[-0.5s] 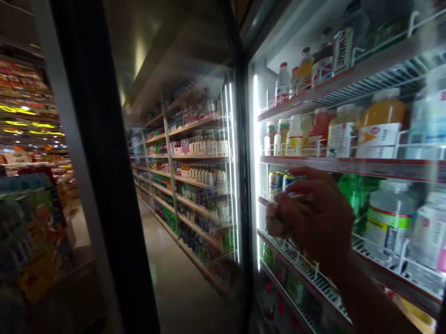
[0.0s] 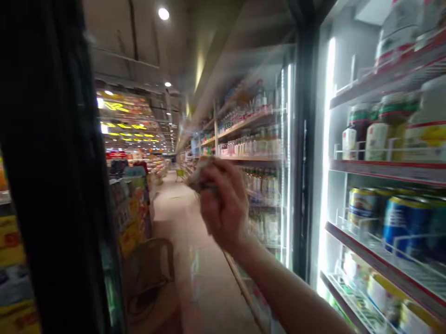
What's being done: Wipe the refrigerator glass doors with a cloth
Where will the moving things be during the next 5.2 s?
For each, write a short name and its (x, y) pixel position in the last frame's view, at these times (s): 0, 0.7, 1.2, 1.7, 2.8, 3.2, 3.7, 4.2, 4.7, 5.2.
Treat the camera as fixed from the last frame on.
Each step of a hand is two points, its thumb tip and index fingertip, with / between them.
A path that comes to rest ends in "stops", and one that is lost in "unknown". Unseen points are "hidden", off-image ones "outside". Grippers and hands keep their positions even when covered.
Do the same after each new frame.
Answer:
crumpled patterned cloth: (203, 177) (270, 166) (238, 166) (255, 180) (282, 189) (275, 190) (271, 210) (272, 217) (235, 214) (230, 214)
black-framed glass refrigerator door: (188, 176) (215, 167) (224, 170) (232, 175) (229, 175) (228, 174) (228, 176) (225, 181) (231, 182) (237, 181)
right hand: (216, 194)/(210, 179) (261, 177)/(260, 163) (235, 181)/(228, 167) (244, 194)/(243, 179) (273, 197)/(276, 185) (263, 203)/(264, 190) (265, 221)/(268, 207) (265, 226)/(267, 212) (242, 226)/(243, 210) (268, 203)/(273, 187)

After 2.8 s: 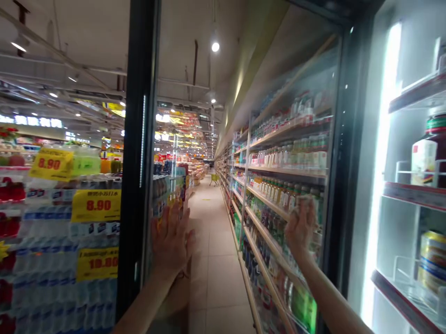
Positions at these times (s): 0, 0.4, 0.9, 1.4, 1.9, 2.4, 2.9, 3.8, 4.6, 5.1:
crumpled patterned cloth: (305, 208) (294, 207) (288, 231) (287, 239) (239, 223) (231, 220) (244, 211) (204, 211) (182, 198) (207, 190)
black-framed glass refrigerator door: (240, 181) (238, 180) (240, 182) (237, 187) (239, 190) (246, 190) stops
left hand: (190, 228)/(188, 210) (190, 227)/(188, 210) (190, 226)/(188, 208) (190, 253)/(188, 236) (231, 250)/(235, 230) (239, 235)/(243, 219) (251, 226)/(257, 212) (206, 226)/(214, 214) (194, 219)/(199, 204) (214, 209)/(219, 195)
right hand: (292, 215)/(298, 202) (277, 220)/(280, 205) (278, 242)/(284, 226) (277, 248)/(282, 232) (246, 238)/(248, 220) (284, 221)/(291, 204) (284, 222)/(291, 206) (280, 222)/(287, 206) stops

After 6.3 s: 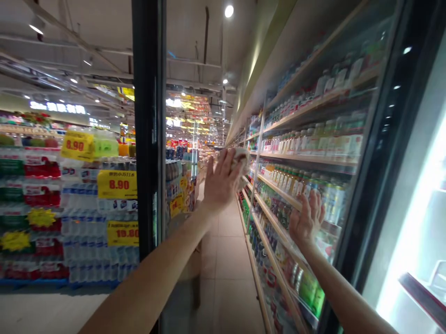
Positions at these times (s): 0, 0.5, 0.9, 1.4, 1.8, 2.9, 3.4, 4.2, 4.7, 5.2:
crumpled patterned cloth: (238, 161) (242, 162) (231, 157) (247, 202) (332, 204) (302, 237) (290, 242) (288, 241) (271, 236) (287, 234)
black-framed glass refrigerator door: (259, 172) (260, 172) (260, 169) (260, 172) (251, 173) (245, 178) (242, 177) (249, 179) (254, 177) (248, 176)
left hand: (242, 183)/(249, 168) (247, 188)/(254, 171) (236, 178)/(242, 164) (248, 221)/(252, 201) (229, 220)/(228, 199) (219, 239)/(220, 221) stops
right hand: (293, 210)/(302, 194) (293, 210)/(302, 194) (294, 210)/(302, 194) (246, 221)/(247, 202) (325, 204)/(334, 191) (293, 238)/(307, 225) (285, 244)/(297, 231) (274, 244)/(284, 228) (269, 238)/(277, 222) (283, 235)/(293, 220)

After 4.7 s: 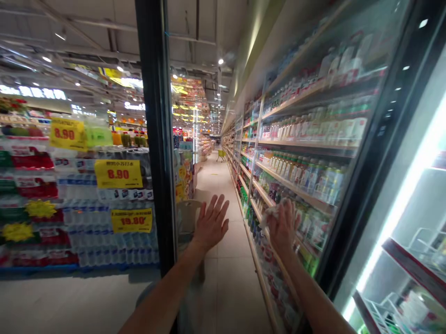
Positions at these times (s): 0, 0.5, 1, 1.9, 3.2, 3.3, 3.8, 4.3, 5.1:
crumpled patterned cloth: (275, 215) (290, 213) (276, 211) (308, 190) (277, 186) (300, 176) (273, 176) (233, 199) (345, 164)
black-framed glass refrigerator door: (259, 161) (253, 161) (254, 161) (254, 160) (258, 159) (258, 159) (264, 162) (265, 163) (254, 153)
left hand: (227, 219)/(229, 202) (227, 219)/(229, 202) (227, 219)/(228, 202) (227, 219)/(228, 203) (218, 217)/(223, 201) (210, 214)/(213, 198) (196, 215)/(199, 200) (196, 227)/(195, 210) (219, 179)/(217, 158)
right hand: (273, 218)/(281, 203) (286, 214)/(295, 201) (272, 213)/(277, 199) (308, 190)/(316, 182) (274, 189)/(278, 174) (294, 181)/(302, 167) (268, 181)/(276, 165) (237, 203)/(230, 192) (346, 165)/(358, 156)

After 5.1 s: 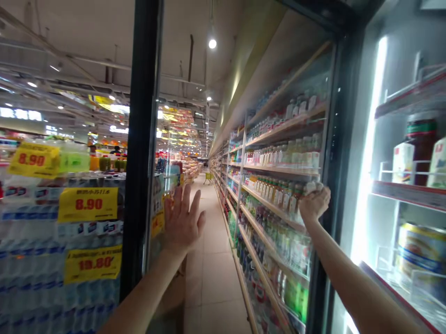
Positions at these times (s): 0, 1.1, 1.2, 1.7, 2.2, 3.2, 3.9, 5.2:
crumpled patterned cloth: (314, 190) (303, 186) (277, 197) (280, 203) (271, 208) (256, 211) (246, 195) (223, 197)
black-framed glass refrigerator door: (236, 182) (235, 181) (235, 181) (236, 181) (237, 183) (238, 183) (242, 180) (246, 185)
left hand: (202, 209)/(200, 190) (201, 206)/(198, 187) (202, 206)/(199, 187) (202, 206)/(199, 187) (202, 206)/(199, 188) (202, 207)/(199, 188) (247, 203)/(250, 186) (228, 215)/(237, 206)
right hand: (314, 191)/(321, 182) (302, 191)/(309, 177) (276, 201)/(277, 186) (280, 212)/(283, 196) (270, 214)/(271, 198) (259, 215)/(257, 200) (244, 210)/(251, 189) (272, 195)/(277, 181)

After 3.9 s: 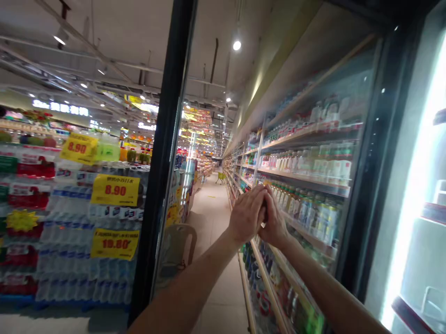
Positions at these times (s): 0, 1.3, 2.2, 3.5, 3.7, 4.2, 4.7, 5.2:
crumpled patterned cloth: (263, 199) (238, 199) (242, 232) (226, 185) (228, 182) (231, 212) (224, 190) (228, 192)
left hand: (263, 208)/(268, 190) (241, 218)/(251, 210) (242, 244)/(252, 238) (230, 197)/(239, 187) (232, 197)/(239, 187) (229, 225)/(239, 219) (224, 205)/(233, 197) (228, 201)/(238, 194)
right hand: (259, 215)/(269, 193) (290, 203)/(297, 188) (290, 203)/(296, 188) (294, 205)/(302, 188) (294, 206)/(302, 189) (292, 205)/(293, 189) stops

